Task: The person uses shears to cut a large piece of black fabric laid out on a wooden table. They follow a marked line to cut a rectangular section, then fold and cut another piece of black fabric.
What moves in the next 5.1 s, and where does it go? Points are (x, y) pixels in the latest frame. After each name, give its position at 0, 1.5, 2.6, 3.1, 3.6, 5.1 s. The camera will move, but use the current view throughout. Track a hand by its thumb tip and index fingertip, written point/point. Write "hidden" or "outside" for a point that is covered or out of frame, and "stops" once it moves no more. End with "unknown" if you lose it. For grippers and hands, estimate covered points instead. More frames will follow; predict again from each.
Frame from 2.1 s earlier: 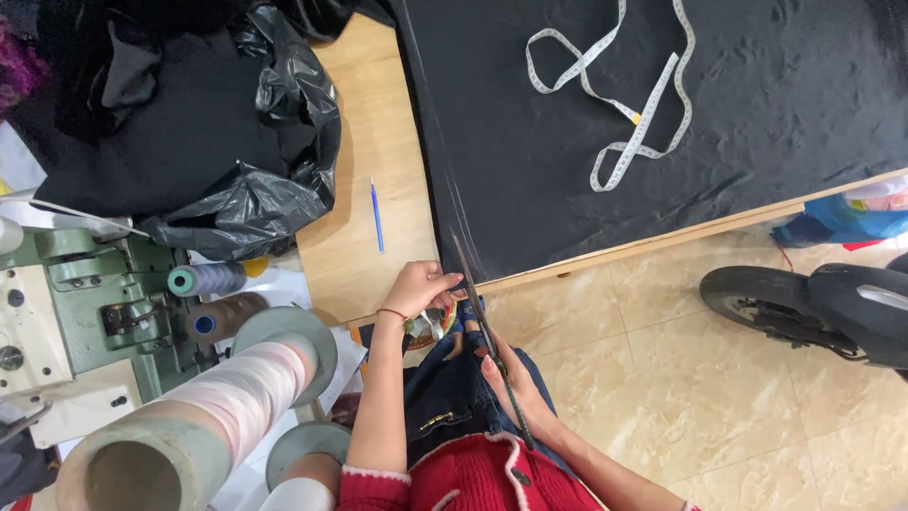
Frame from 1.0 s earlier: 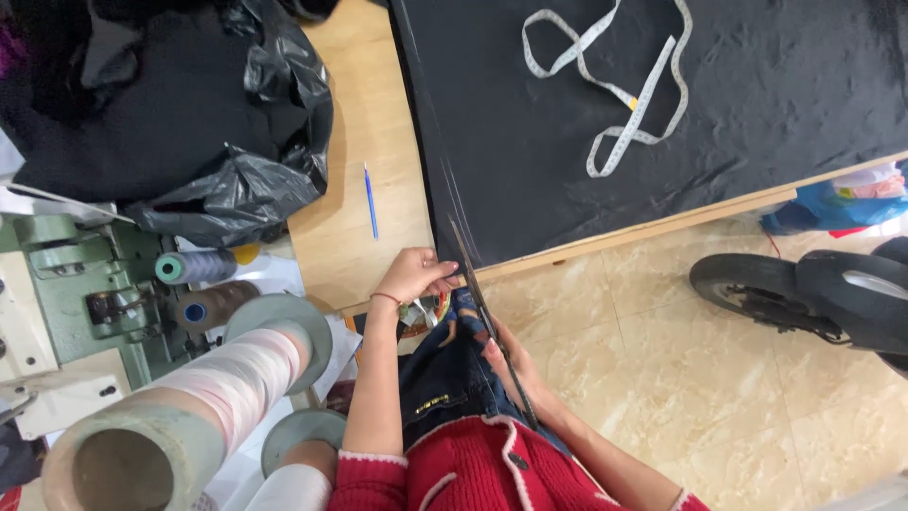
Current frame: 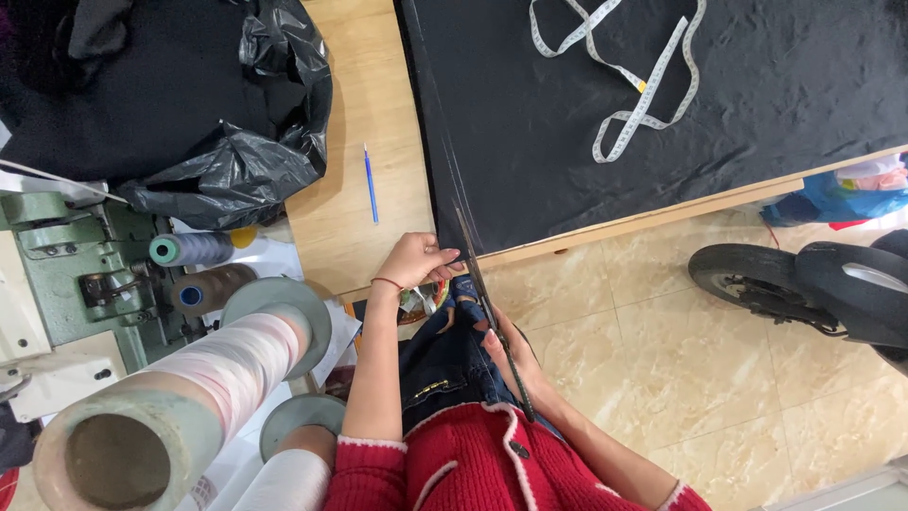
green-handled tailor's shears: (487, 304) (484, 298) (475, 277) (473, 269) (470, 259) (456, 208)
blue pen: (370, 185) (370, 185) (370, 185) (339, 194) (352, 178) (352, 178)
left hand: (457, 254)/(452, 256) (458, 255)/(452, 261) (443, 165)/(434, 146) (422, 155)/(415, 124) stops
right hand: (487, 330)/(484, 305) (493, 320)/(477, 332) (480, 290)/(465, 311) (477, 283)/(464, 305) (475, 261)/(454, 278) (450, 202)/(441, 218)

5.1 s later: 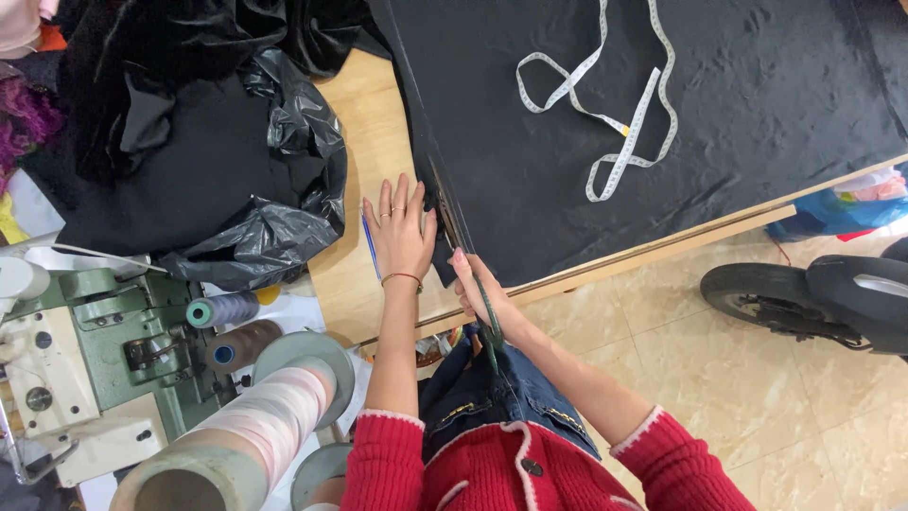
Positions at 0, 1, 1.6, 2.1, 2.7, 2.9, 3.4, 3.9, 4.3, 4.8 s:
green-handled tailor's shears: (463, 255) (446, 215) (453, 216) (453, 204) (446, 193) (440, 179) (438, 172) (429, 138) (429, 135) (416, 102)
narrow black fabric strip: (438, 248) (438, 248) (438, 248) (438, 248) (438, 248) (438, 248) (438, 248) (428, 210) stops
left hand: (434, 210)/(421, 184) (436, 214)/(421, 184) (413, 140)/(411, 117) (403, 114)/(401, 96) (401, 111)/(401, 95) (404, 110)/(401, 95) (412, 113)/(402, 97) (409, 117)/(406, 116) (407, 122)/(401, 120) (406, 122)/(398, 119)
right hand: (457, 252)/(449, 266) (447, 217)/(439, 236) (453, 210)/(443, 233) (451, 199)/(439, 222) (447, 185)/(435, 210) (441, 168)/(430, 195) (437, 158)/(426, 189) (426, 124)/(417, 162) (428, 120)/(418, 159) (415, 86)/(410, 126)

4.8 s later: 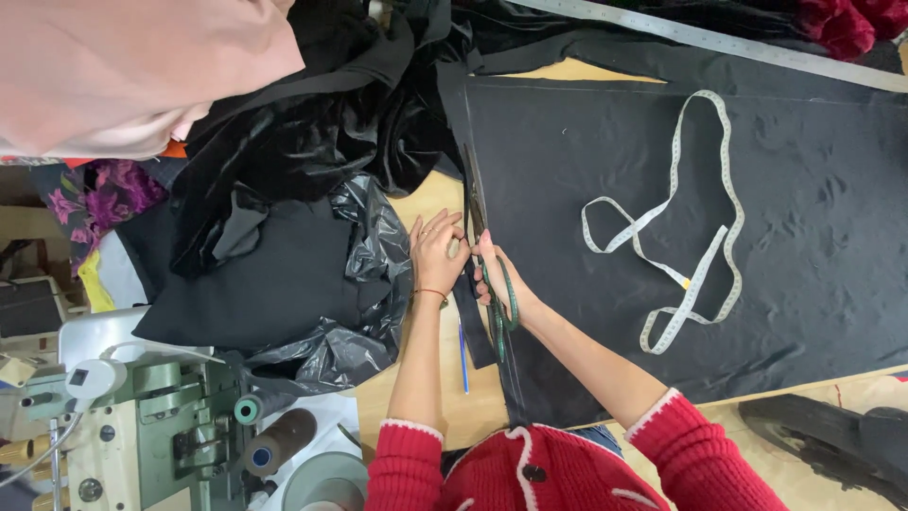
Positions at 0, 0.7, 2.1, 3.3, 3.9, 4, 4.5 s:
green-handled tailor's shears: (481, 238) (476, 204) (463, 152) (551, 131) (568, 53) (568, 53) (554, 55)
narrow black fabric strip: (467, 291) (468, 288) (467, 282) (470, 267) (460, 242) stops
left hand: (465, 242)/(459, 240) (461, 242)/(455, 240) (458, 242)/(452, 239) (454, 201)/(444, 198) (458, 111)/(444, 85) (463, 109)/(448, 82) (467, 112)/(450, 81)
right hand: (483, 230)/(470, 253) (478, 196)/(464, 224) (462, 140)/(453, 172) (552, 137)/(552, 137) (571, 61)/(566, 62) (571, 59)/(565, 61) (554, 67)/(538, 62)

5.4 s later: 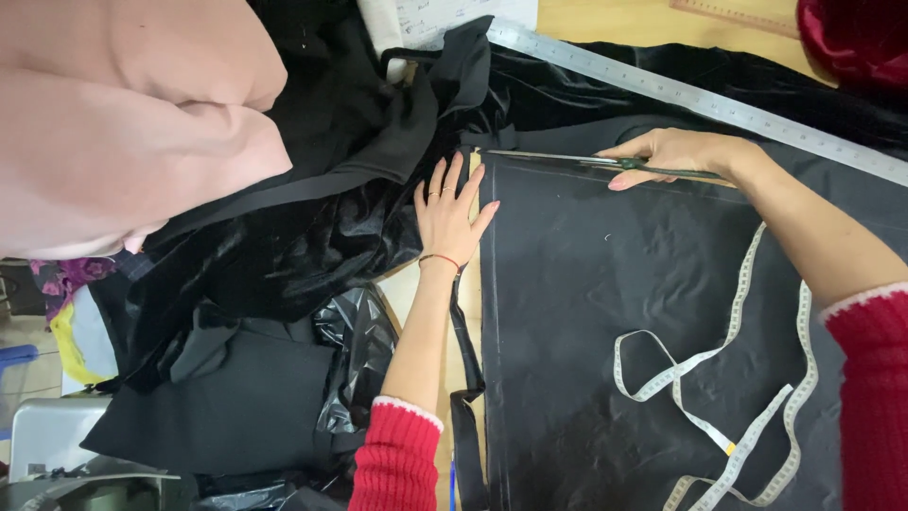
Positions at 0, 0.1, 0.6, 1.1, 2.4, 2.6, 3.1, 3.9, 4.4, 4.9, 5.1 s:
green-handled tailor's shears: (607, 163) (608, 163) (724, 413) outside outside outside outside outside outside outside outside
left hand: (497, 204)/(482, 167) (497, 204)/(480, 166) (522, 345)/(504, 303) (551, 468)/(531, 419) (554, 460)/(535, 416) (552, 459)/(533, 417) (551, 481)/(505, 458) outside outside outside/(524, 502) (565, 505)/(523, 496)
right hand: (602, 194)/(592, 155) (604, 194)/(596, 156) (705, 455)/(725, 399) outside outside outside outside outside outside outside outside

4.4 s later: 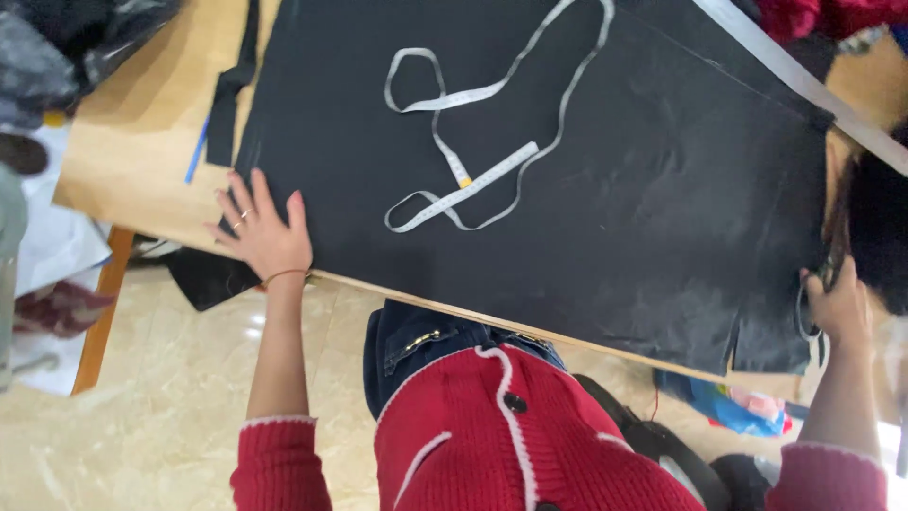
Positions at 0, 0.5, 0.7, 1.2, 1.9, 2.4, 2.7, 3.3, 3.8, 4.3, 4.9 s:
white measuring tape: (482, 135) (482, 135) (482, 135) (482, 135) (482, 135) (482, 135) (482, 135) (481, 138) (488, 171) (448, 124) outside
left hand: (294, 192)/(254, 170) (295, 191)/(257, 169) (296, 187)/(258, 164) (297, 182)/(259, 159) (297, 177)/(259, 154) (284, 177)/(245, 154) (267, 182)/(235, 157) (269, 183)/(234, 159) (267, 181)/(231, 159) (264, 184)/(229, 166) (261, 182)/(234, 175)
right hand: (808, 270)/(839, 259) (814, 276)/(862, 255) (813, 274)/(861, 255) (814, 276)/(860, 258) (816, 278)/(861, 259) (814, 281)/(859, 267) (814, 280)/(862, 269) (468, 230)/(475, 173) (470, 235)/(470, 229) (409, 184)/(409, 132) outside

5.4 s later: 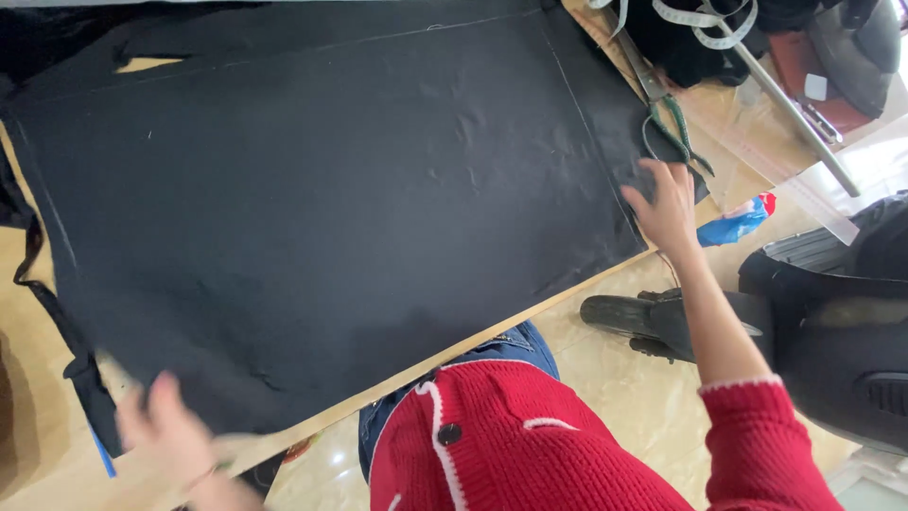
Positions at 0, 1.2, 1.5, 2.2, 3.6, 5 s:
large black fabric panel: (340, 206) (373, 193) (392, 178) (566, 88) (528, 82) (528, 82)
small folded black fabric piece: hidden hidden hidden hidden outside (277, 273)
left hand: (171, 375)/(160, 376) (336, 263)/(300, 248) (356, 261)/(330, 249) (444, 232)/(442, 212) (294, 242)/(249, 235) (211, 346)/(200, 343)
right hand: (624, 188)/(640, 162) (408, 269)/(401, 236) (466, 213)/(486, 166) (657, 2)/outside outside (395, 154)/(385, 120)

